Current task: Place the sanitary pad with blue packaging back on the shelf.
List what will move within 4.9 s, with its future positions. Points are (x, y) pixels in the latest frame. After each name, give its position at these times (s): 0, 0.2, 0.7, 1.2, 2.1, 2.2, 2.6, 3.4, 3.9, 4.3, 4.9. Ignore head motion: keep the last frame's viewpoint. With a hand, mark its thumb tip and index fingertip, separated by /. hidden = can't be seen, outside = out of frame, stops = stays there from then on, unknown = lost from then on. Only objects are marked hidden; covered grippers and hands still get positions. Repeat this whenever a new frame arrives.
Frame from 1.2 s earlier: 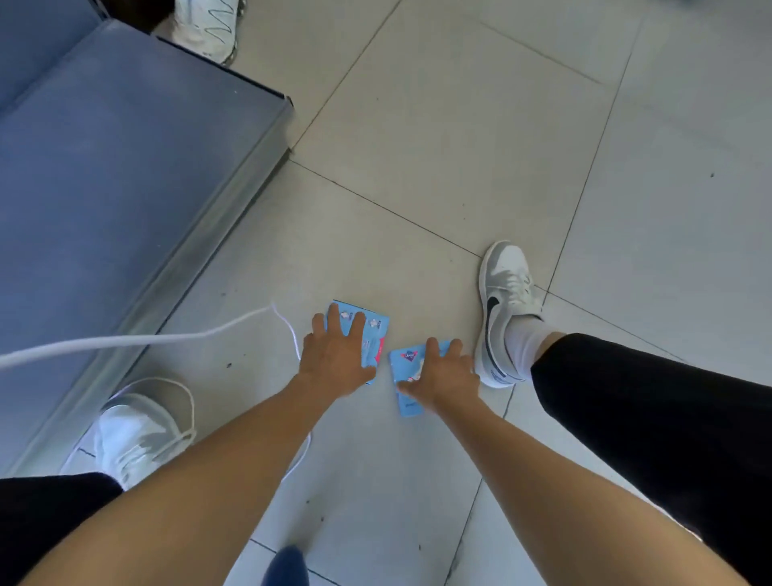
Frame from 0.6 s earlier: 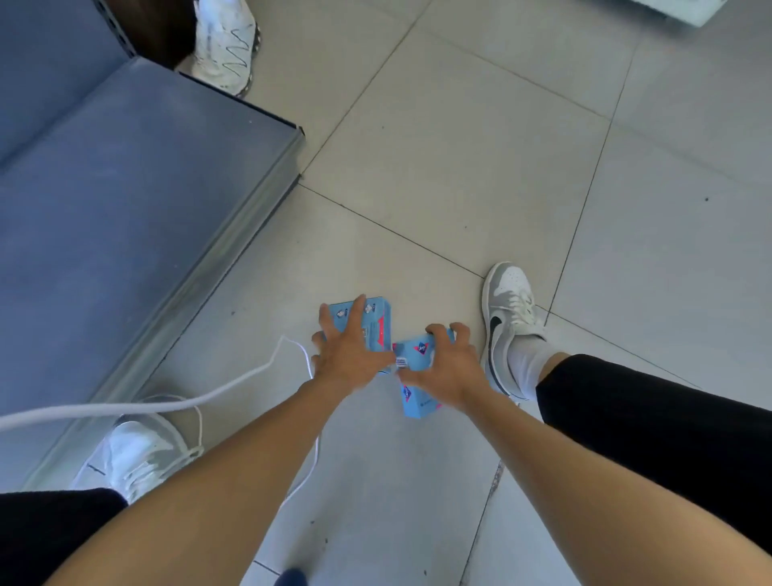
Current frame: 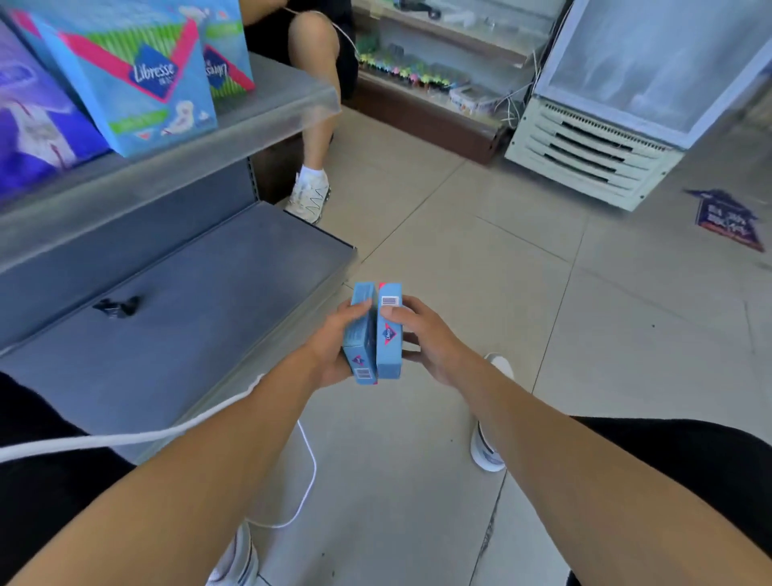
blue sanitary pad pack: (361, 335) (349, 355) (318, 359) (342, 346) outside outside outside outside outside stops
blue sanitary pad pack: (390, 331) (381, 344) (377, 349) (386, 340) (271, 40) (273, 13) outside (238, 39) (236, 38) (240, 35) (241, 30)
left hand: (379, 306)/(387, 311) (376, 332)/(377, 324) (324, 352)/(323, 335) (350, 317)/(354, 315) (221, 38)/(214, 51) (221, 13)/(197, 3) outside (212, 34)/outside (180, 88)/outside (163, 79)/outside (201, 72)/outside
right hand: (382, 312)/(380, 302) (355, 332)/(365, 311) (393, 336)/(386, 335) (401, 320)/(407, 323) (286, 25)/(290, 28) (286, 4)/outside outside (254, 62)/outside (231, 61)/outside (197, 16)/outside outside

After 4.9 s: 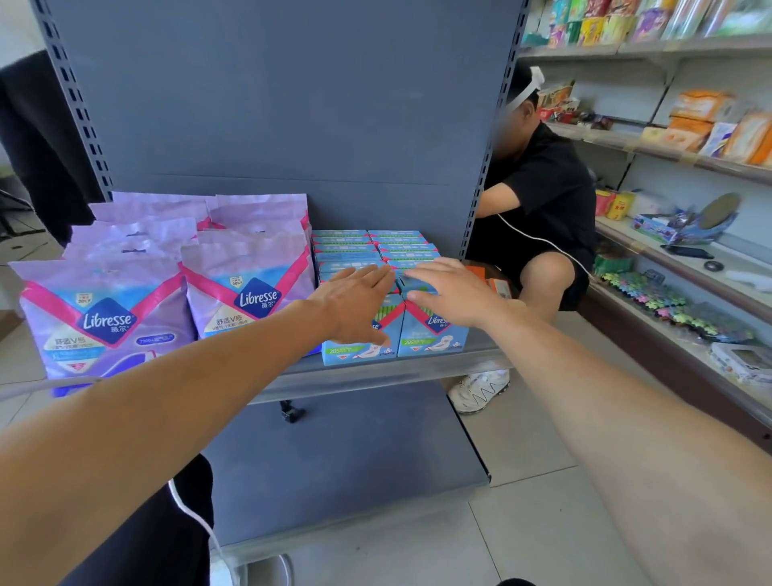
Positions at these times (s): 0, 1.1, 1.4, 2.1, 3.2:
blue sanitary pad pack: (416, 283) (430, 278) (438, 279) (420, 284) hidden
left hand: (393, 340)/(392, 268) (398, 332)/(385, 269) (397, 332)/(384, 269) (391, 323)/(382, 268) (367, 339)/(366, 281)
right hand: (408, 292)/(407, 268) (430, 262)/(445, 272) (448, 257)/(461, 272) (432, 274)/(441, 275) (415, 331)/(403, 264)

